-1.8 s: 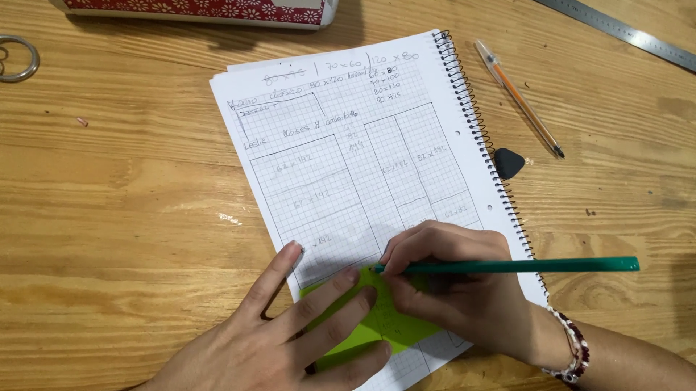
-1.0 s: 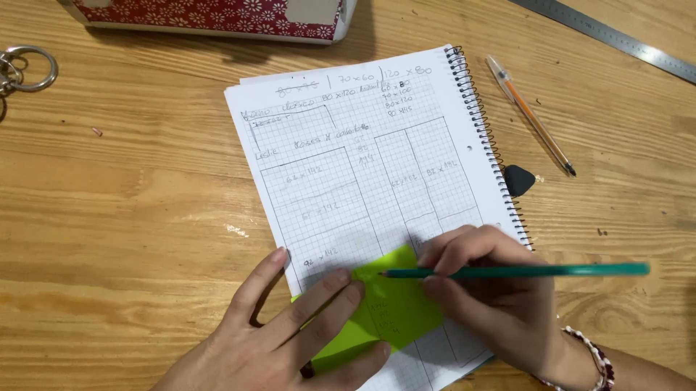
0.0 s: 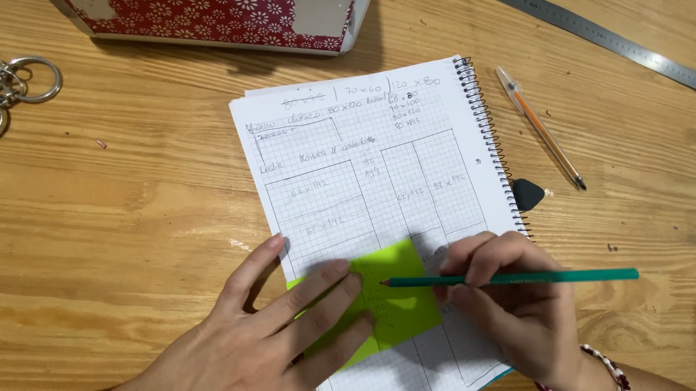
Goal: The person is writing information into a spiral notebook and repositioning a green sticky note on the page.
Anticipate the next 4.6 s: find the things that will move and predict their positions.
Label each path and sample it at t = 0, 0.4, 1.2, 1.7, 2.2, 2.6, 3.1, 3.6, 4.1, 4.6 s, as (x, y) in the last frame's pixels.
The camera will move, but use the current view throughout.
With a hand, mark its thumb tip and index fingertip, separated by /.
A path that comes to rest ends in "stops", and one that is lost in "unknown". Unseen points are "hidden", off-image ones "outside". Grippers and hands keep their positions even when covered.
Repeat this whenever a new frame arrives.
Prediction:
green pencil: (510, 278) (500, 289) (498, 274) (494, 280) (531, 263) (528, 273) (535, 279) (524, 309) stops
left hand: (327, 359)/(364, 320) (324, 336)/(362, 302) (330, 350)/(363, 307) (331, 356)/(364, 308) (343, 374)/(369, 309) (341, 377)/(370, 329) (339, 381)/(368, 328) (339, 380)/(367, 320) (333, 361)/(366, 321) (333, 353)/(364, 316)
right hand: (456, 291)/(476, 284) (442, 297)/(458, 295) (445, 284)/(457, 278) (438, 286)/(449, 281) (484, 275)/(506, 262) (466, 288)/(491, 282) (466, 290)/(470, 282) (438, 306)/(456, 305) (448, 302)/(460, 304) (444, 305)/(459, 305)

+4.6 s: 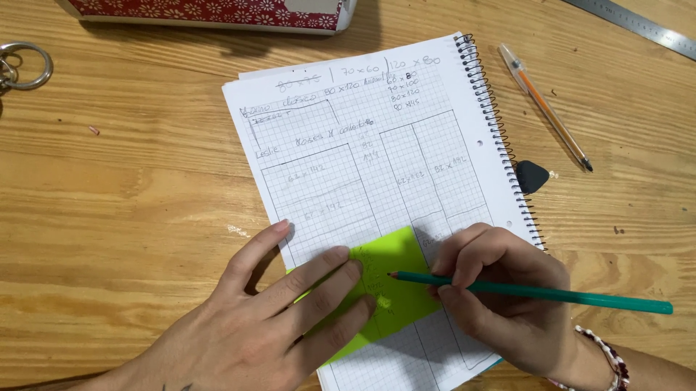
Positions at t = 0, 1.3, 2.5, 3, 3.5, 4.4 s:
green pencil: (531, 292) (515, 300) (527, 307) (513, 305) (510, 303) (505, 303)
right hand: (446, 289)/(462, 288) (435, 297)/(451, 299) (438, 304)/(458, 311) (432, 302)/(450, 296) (432, 297)/(442, 295) (425, 298)/(435, 299)

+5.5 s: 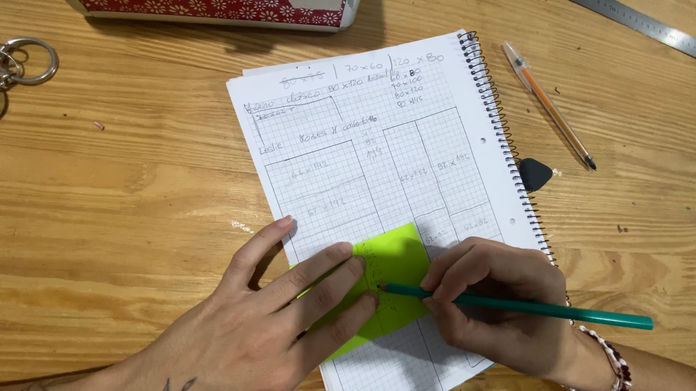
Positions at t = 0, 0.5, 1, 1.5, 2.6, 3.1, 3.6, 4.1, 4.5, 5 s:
green pencil: (515, 305) (513, 302) (519, 310) (527, 312) (502, 299) (493, 295) (498, 290) (494, 285) (543, 303) (535, 308)
green sticky note: (368, 296) (368, 296) (368, 296) (368, 297) (367, 296) (368, 297) (368, 297) (368, 297) (362, 282) (363, 280)
left hand: (330, 326)/(367, 299) (330, 326)/(367, 299) (332, 328)/(369, 300) (333, 330)/(366, 301) (332, 327)/(366, 300) (328, 324)/(369, 299) (328, 323)/(367, 299) (331, 326)/(371, 297) (329, 319)/(368, 290) (338, 339)/(376, 308)
right hand: (430, 300)/(444, 306) (430, 297)/(441, 301) (428, 309)/(446, 313) (433, 307)/(452, 315) (448, 283)/(453, 276) (440, 288)/(455, 291) (434, 288)/(439, 288) (432, 282)/(436, 282) (446, 307)/(441, 302) (419, 311)/(427, 308)

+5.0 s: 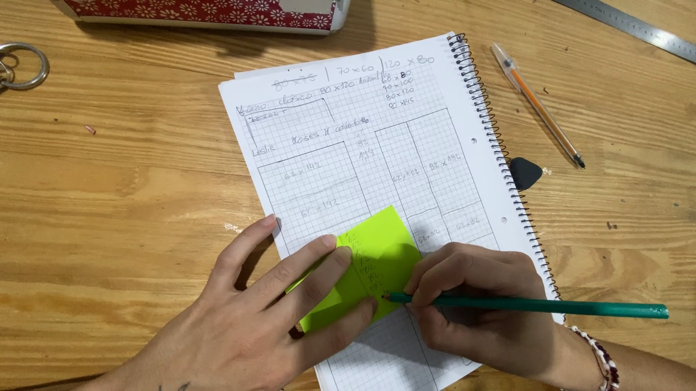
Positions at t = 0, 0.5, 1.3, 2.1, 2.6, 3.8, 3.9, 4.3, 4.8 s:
green pencil: (525, 304) (523, 303) (523, 305) (517, 286) (509, 292) (504, 294) (505, 296) (524, 290) (510, 297)
green sticky note: (357, 279) (356, 279) (356, 280) (366, 306) (368, 318) (368, 318) (369, 319) (363, 289) (361, 286)
left hand: (332, 338)/(369, 306) (330, 334)/(369, 308) (328, 335)/(370, 308) (335, 356)/(376, 330) (336, 374)/(377, 338) (333, 358)/(377, 335) (332, 358)/(377, 337) (323, 339)/(368, 313) (324, 347)/(367, 310)
right hand: (412, 309)/(420, 306) (410, 307)/(419, 303) (409, 308)/(421, 307) (402, 284)/(412, 280) (394, 288)/(404, 282) (397, 292)/(402, 285) (398, 293)/(404, 286) (426, 280)/(430, 277) (408, 292)/(420, 292)

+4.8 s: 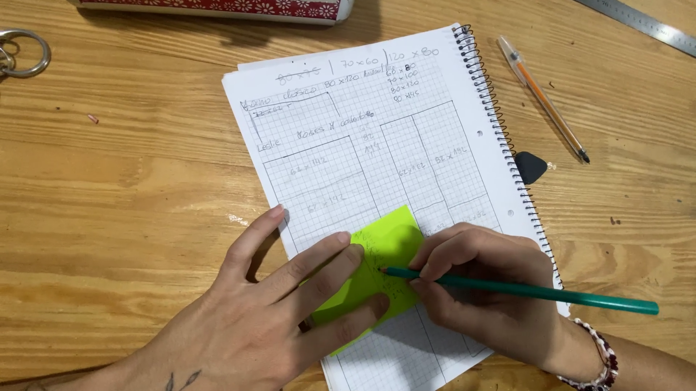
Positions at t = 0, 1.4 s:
green pencil: (520, 289) (533, 303)
right hand: (417, 286)/(429, 285) (419, 305)/(437, 308)

